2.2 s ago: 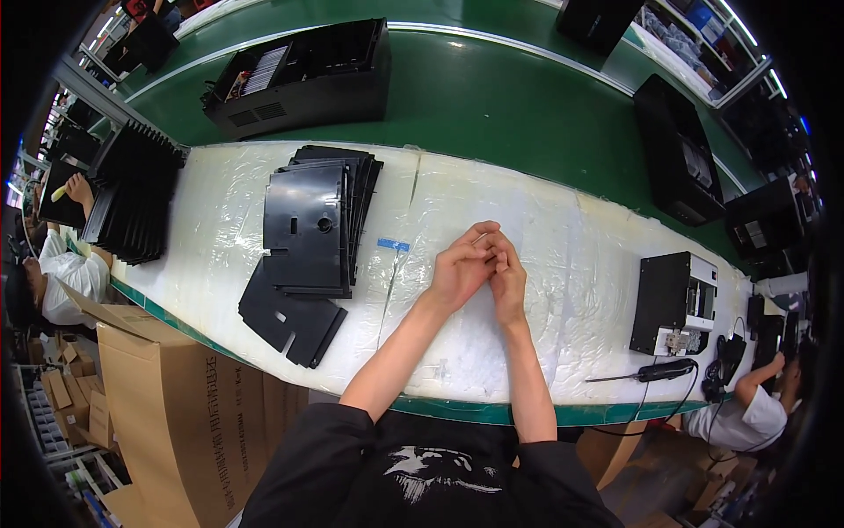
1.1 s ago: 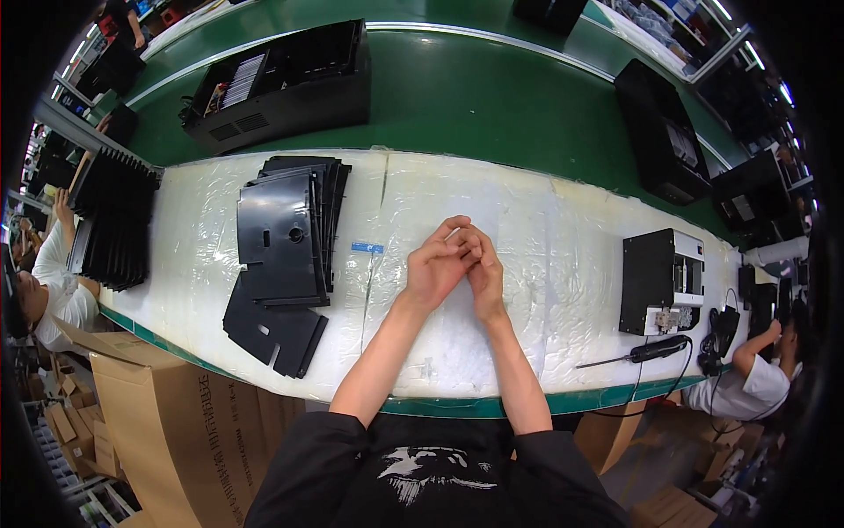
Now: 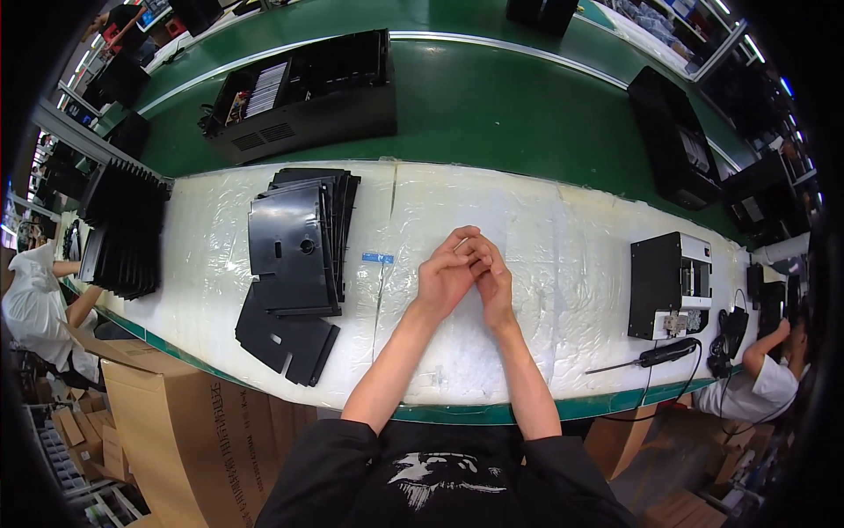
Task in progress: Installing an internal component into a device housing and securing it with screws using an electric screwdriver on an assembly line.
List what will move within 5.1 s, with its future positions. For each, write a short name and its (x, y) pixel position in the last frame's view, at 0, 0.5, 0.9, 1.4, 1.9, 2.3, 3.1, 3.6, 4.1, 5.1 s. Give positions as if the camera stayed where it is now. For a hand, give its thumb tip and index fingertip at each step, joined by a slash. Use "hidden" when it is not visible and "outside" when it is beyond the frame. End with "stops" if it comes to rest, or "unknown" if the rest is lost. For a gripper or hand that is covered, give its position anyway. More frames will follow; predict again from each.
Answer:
left hand: (460, 259)/(477, 231) (460, 264)/(476, 237) (459, 266)/(477, 236) (462, 258)/(478, 230) (469, 257)/(485, 232) (467, 256)/(482, 230) (469, 257)/(484, 232) (467, 257)/(482, 231) (464, 255)/(479, 227) (482, 262)/(477, 228)
right hand: (503, 261)/(473, 234) (488, 259)/(468, 250) (488, 256)/(471, 257) (489, 256)/(473, 247) (506, 251)/(483, 243) (492, 254)/(479, 238) (503, 250)/(481, 236) (490, 253)/(477, 243) (483, 258)/(478, 237) (478, 263)/(477, 238)

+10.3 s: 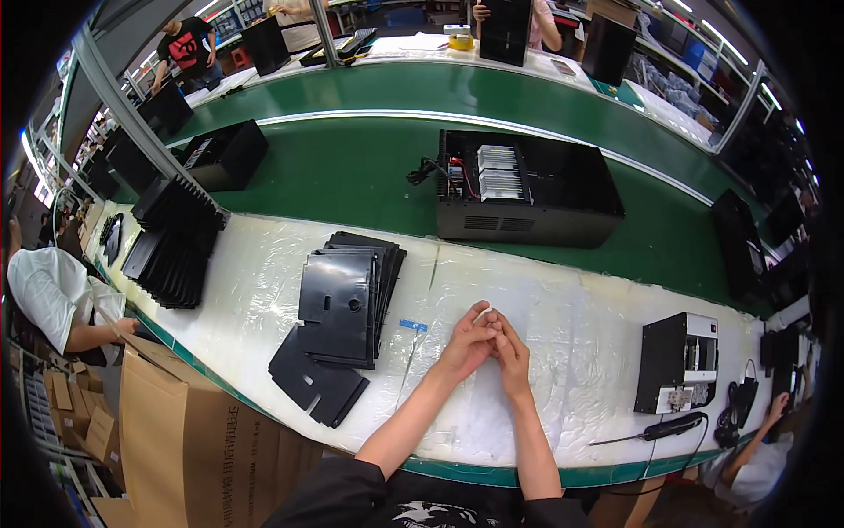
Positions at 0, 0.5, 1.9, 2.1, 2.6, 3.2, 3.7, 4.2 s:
black device housing with heat sinks: (525, 187) (525, 187) (547, 196) (563, 209) (564, 236) (528, 335) (519, 370) (510, 357)
bundled black power cord: (422, 173) (422, 173) hidden (459, 201) (464, 247) (478, 385) (482, 492) (480, 481)
left hand: (490, 333)/(487, 303) (488, 326)/(488, 299) (467, 179)/(478, 180) (489, 195)/(501, 197) (554, 219)/(564, 217) (486, 451)/(495, 442) (435, 513)/(456, 504) (439, 483)/(439, 465)
right hand: (501, 334)/(496, 314) (498, 330)/(493, 312) (480, 325)/(469, 321) (483, 323)/(472, 321) (533, 334)/(535, 319) (574, 447)/(571, 408) (558, 488)/(572, 435) (535, 473)/(530, 469)

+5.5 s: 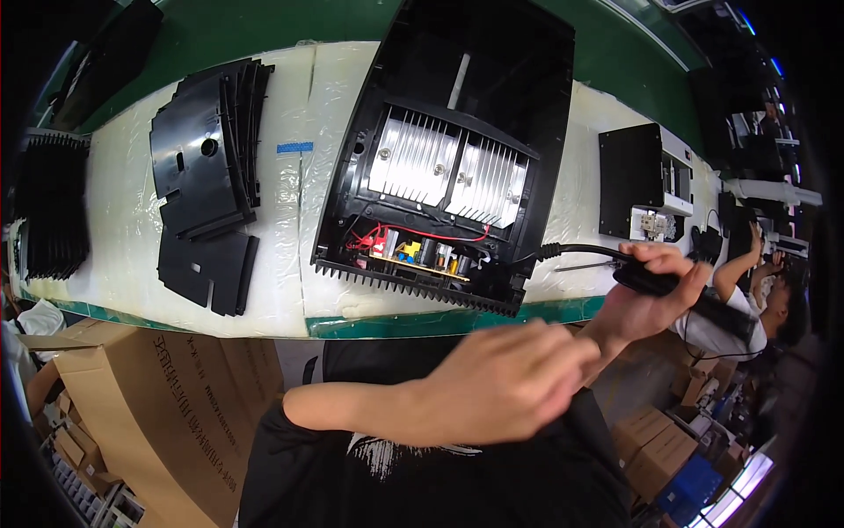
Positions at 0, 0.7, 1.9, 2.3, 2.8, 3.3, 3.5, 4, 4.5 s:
bundled black power cord: (646, 277) (633, 253) (535, 302) (529, 289) (514, 296) (519, 297) (522, 302) (511, 317) hidden
left hand: (566, 371)/(595, 333) (511, 279)/(540, 248) (490, 278)/(516, 269) (495, 284)/(512, 267) (491, 282)/(496, 273) (486, 286)/(493, 274) (488, 293)/(497, 281) (485, 280)/(517, 274) (335, 246)/(344, 200)
right hand: (702, 272)/(656, 265) (677, 233)/(662, 198) (527, 305)/(529, 312) (519, 302)/(520, 292) (522, 307)/(527, 297) (523, 308)/(521, 303) (524, 303)/(520, 296) (517, 297)/(517, 277) (542, 274)/(541, 224)

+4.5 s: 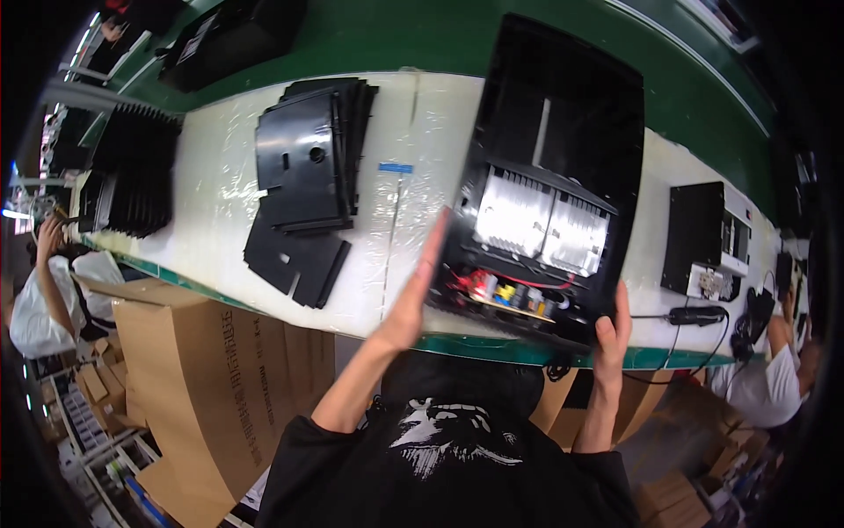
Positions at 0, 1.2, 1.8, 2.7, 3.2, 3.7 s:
black device housing with heat sinks: (547, 191) (553, 205) (556, 202) (552, 217) stops
black plastic partition plate: (295, 261) (297, 288) (296, 292) (592, 142) (575, 145) (576, 148)
left hand: (429, 263)/(440, 222) (286, 296)/(237, 273) (274, 304)/(261, 288) (472, 112)/(481, 88) (473, 126)/(476, 111) (474, 130)/(476, 115)
right hand: (603, 318)/(610, 271) (612, 327)/(622, 286) (610, 324)/(623, 285) (652, 216)/(687, 184) (632, 200)/(660, 168) (636, 201)/(666, 171)

